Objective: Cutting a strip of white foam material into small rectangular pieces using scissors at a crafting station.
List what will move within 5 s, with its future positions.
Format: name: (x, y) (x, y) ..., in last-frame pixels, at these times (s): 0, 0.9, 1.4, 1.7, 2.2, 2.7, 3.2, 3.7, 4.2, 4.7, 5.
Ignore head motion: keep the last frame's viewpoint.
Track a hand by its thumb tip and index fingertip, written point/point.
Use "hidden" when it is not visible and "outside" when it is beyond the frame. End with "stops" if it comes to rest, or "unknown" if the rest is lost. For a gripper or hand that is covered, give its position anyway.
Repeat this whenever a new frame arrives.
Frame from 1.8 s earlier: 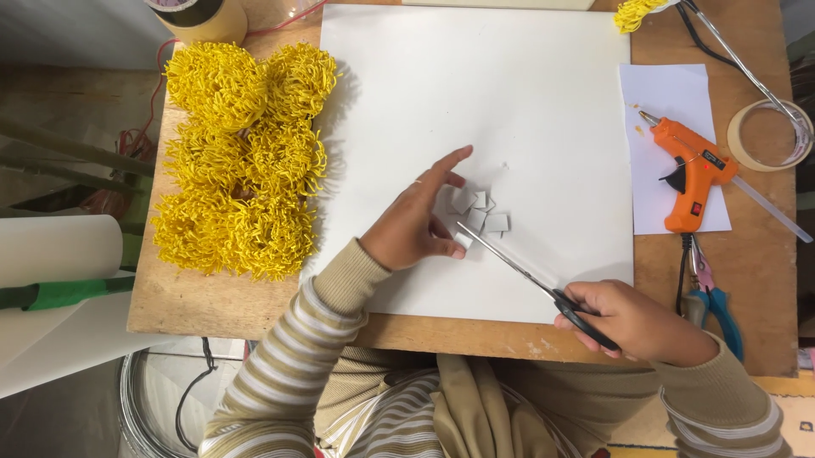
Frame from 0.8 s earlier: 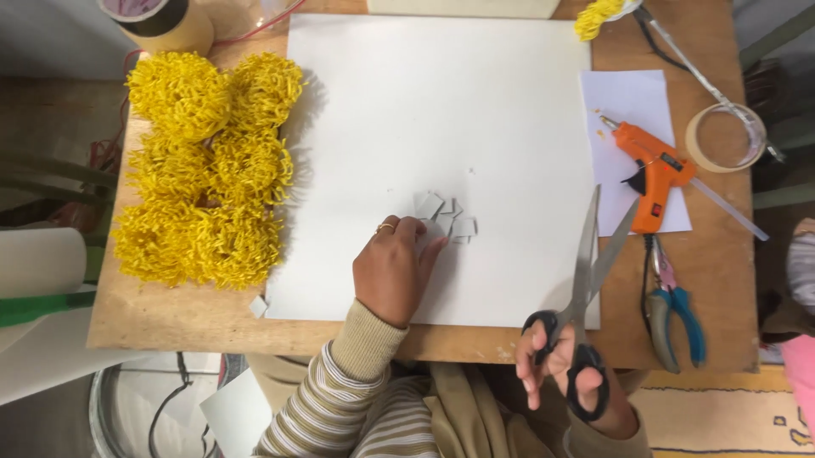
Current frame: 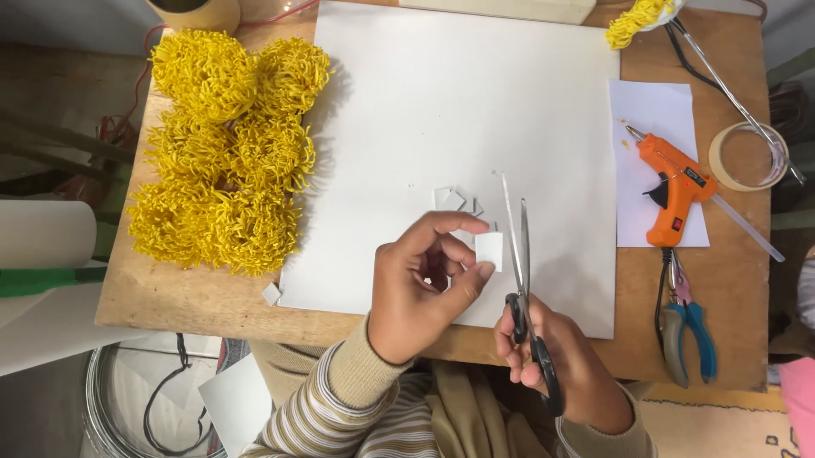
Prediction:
black-handled scissors: (525, 298) (522, 287) (525, 286) (524, 285) (525, 287) (519, 290) (526, 284) (534, 281) (522, 283) stops
white foam piece: (489, 251) (498, 252) (498, 246) (492, 245) (487, 248) (487, 252) (493, 229) (487, 227) (501, 243) stops
left hand: (491, 264)/(480, 231) (493, 265)/(490, 232) (487, 258)/(491, 223) (479, 250)/(485, 228) (468, 238)/(481, 227) (470, 240)/(483, 232) (499, 244)/(479, 244) (482, 228)/(479, 232) (502, 247)/(485, 260) stops
right hand: (509, 353)/(502, 337) (529, 358)/(501, 336) (519, 349)/(511, 332) (521, 344)/(518, 337) (534, 354)/(505, 342) (513, 344)/(510, 343) (525, 347)/(510, 332) (537, 347)/(509, 322) (524, 348)/(504, 329) (531, 351)/(508, 327) (524, 343)/(509, 332)

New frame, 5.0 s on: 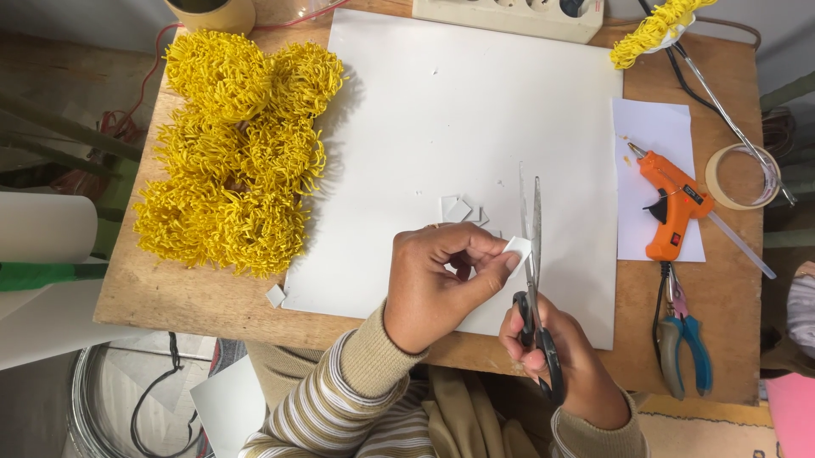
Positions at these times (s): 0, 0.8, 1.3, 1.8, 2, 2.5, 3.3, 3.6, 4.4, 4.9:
black-handled scissors: (532, 291) (533, 294) (530, 296) (528, 300) (526, 298) (589, 283) (533, 283) (529, 282) (537, 282) (537, 285)
white foam piece: (517, 252) (502, 252) (501, 252) (501, 257) (496, 255) hidden hidden hidden hidden hidden
white foam piece: (458, 211) hidden hidden hidden hidden hidden (512, 238) (516, 242) (521, 236) (515, 234)
left hand: (515, 255)/(499, 268) (502, 249)/(503, 239) (504, 251)/(502, 236) (500, 251)/(492, 242) (494, 246)/(489, 236) (441, 217)/(441, 199) (509, 234)/(493, 220) (516, 238)/(498, 228) (523, 246)/(514, 221) (520, 241)/(519, 214)
right hand: (531, 350)/(513, 340) (533, 350)/(517, 341) (532, 351)/(516, 345) (532, 360)/(526, 352) (521, 349)/(525, 351) (583, 345)/(562, 332) (540, 352)/(511, 327) (536, 350)/(508, 328) (531, 340)/(519, 330) (535, 344)/(522, 332)

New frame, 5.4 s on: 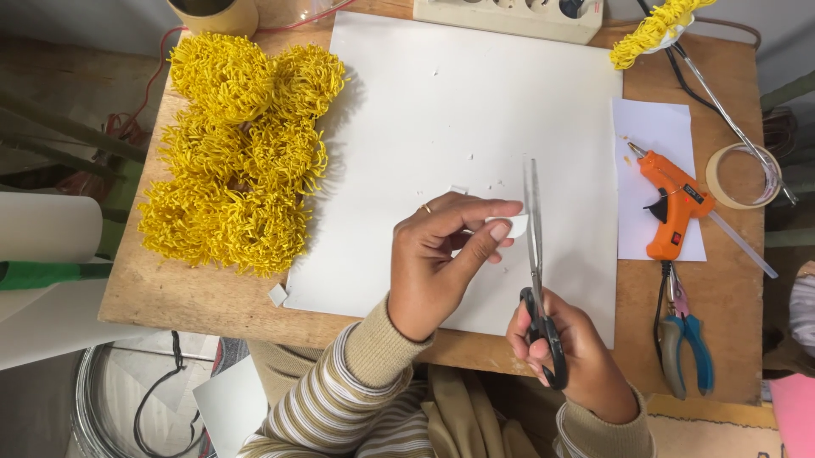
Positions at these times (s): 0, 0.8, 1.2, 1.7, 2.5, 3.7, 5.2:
black-handled scissors: (537, 281) (533, 287) (533, 286) (539, 280) (538, 283) (529, 225) (585, 232)
white foam piece: (511, 225) (511, 241) (513, 242) (515, 230) (518, 238) (503, 170) hidden
left hand: (505, 228)/(511, 209) (508, 239)/(504, 229) (512, 240)/(508, 234) (521, 256)/(501, 209) (512, 237)/(501, 251) (499, 183)/(501, 167) (435, 194)/(432, 174)
right hand: (534, 341)/(522, 333) (522, 350)/(518, 333) (532, 346)/(519, 337) (536, 340)/(521, 329) (540, 349)/(518, 326) (523, 276)/(517, 272) (578, 277)/(574, 287)

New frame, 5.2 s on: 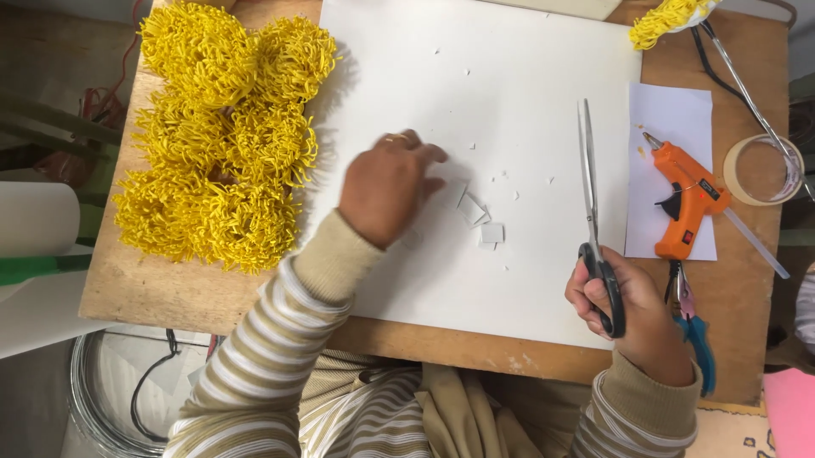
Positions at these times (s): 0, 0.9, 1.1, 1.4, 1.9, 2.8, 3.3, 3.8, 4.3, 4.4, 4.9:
black-handled scissors: (593, 232) (540, 242) stops
white foam piece: (455, 195) (519, 204) (526, 206) (534, 206) (529, 202) (519, 194) (518, 192) (521, 183) (527, 176) (522, 175) (529, 195)
left hand: (435, 186)/(433, 164) (513, 202)/(515, 204) (521, 203)/(519, 211) (526, 204)/(524, 211) (527, 201)/(519, 208) (529, 201)/(512, 184) (531, 200)/(516, 190) (531, 186)/(504, 165) (526, 186)/(509, 183) (522, 182)/(507, 178) (518, 192)/(518, 187)
right hand: (584, 279)/(578, 288) (534, 306)/(524, 287) (535, 308)/(525, 290) (537, 309)/(525, 292) (536, 301)/(537, 295) (548, 306)/(538, 298) (540, 304)/(537, 300) (531, 293)/(541, 302) (532, 293)/(538, 298) (532, 295)/(538, 298) (535, 302)/(525, 287)

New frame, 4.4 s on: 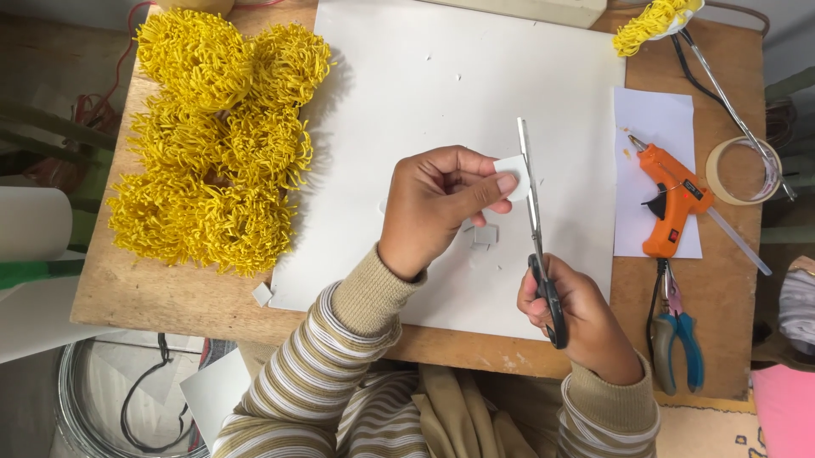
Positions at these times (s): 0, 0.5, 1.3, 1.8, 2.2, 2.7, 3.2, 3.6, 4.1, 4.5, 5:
black-handled scissors: (536, 238) (537, 241) (540, 230) (538, 235) (540, 231) (540, 234) (559, 230) (573, 233) (531, 239) stops
white foam piece: (512, 177) (519, 196) (519, 176) (515, 185) (513, 171) (513, 170) (408, 205) hidden hidden hidden hidden
white foam piece: hidden hidden hidden hidden hidden hidden (468, 200) (465, 201) (513, 192) (521, 197) (518, 191)
left hand: (512, 184)/(498, 180) (508, 194)/(508, 188) (515, 187)/(509, 170) (508, 174)/(513, 166) (514, 182)/(503, 141) (511, 182)/(502, 166) (404, 211)/(405, 187) (458, 202)/(455, 191) (508, 199)/(499, 181) (519, 204)/(508, 184) (515, 199)/(505, 179)
right hand: (524, 296)/(530, 298) (527, 301)/(517, 288) (527, 289)/(523, 287) (532, 294)/(522, 289) (531, 290)/(523, 287) (529, 290)/(524, 288) (550, 273)/(544, 282) (563, 286)/(543, 276) (528, 298)/(512, 284) (528, 298)/(512, 285) (527, 292)/(518, 288)

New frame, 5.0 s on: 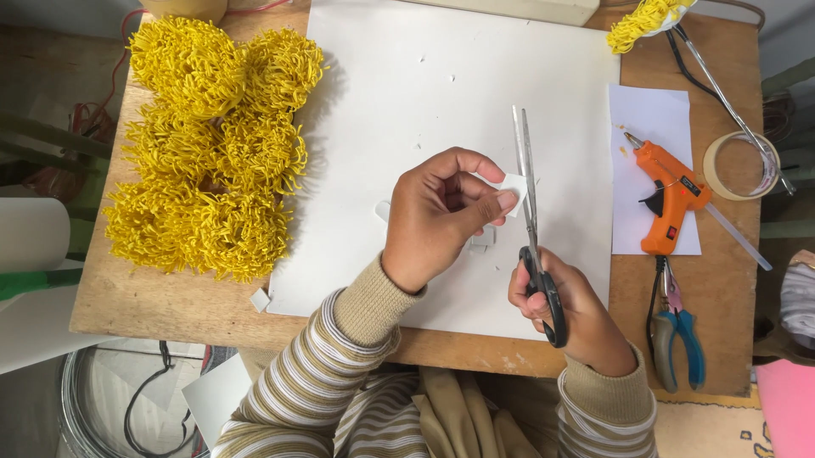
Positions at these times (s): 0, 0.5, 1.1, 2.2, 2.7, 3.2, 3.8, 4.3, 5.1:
white foam piece: (513, 192) (498, 178) (501, 189) (497, 161) (513, 186) (514, 185) (504, 179) (504, 188) (500, 179)
left hand: (511, 200)/(501, 180) (495, 175)/(501, 164) (496, 196)/(503, 178) (494, 167)/(494, 162) (509, 189)/(504, 180) (508, 188)/(504, 180) (497, 181)/(496, 163) (499, 189)/(503, 174) (503, 175)/(491, 151)

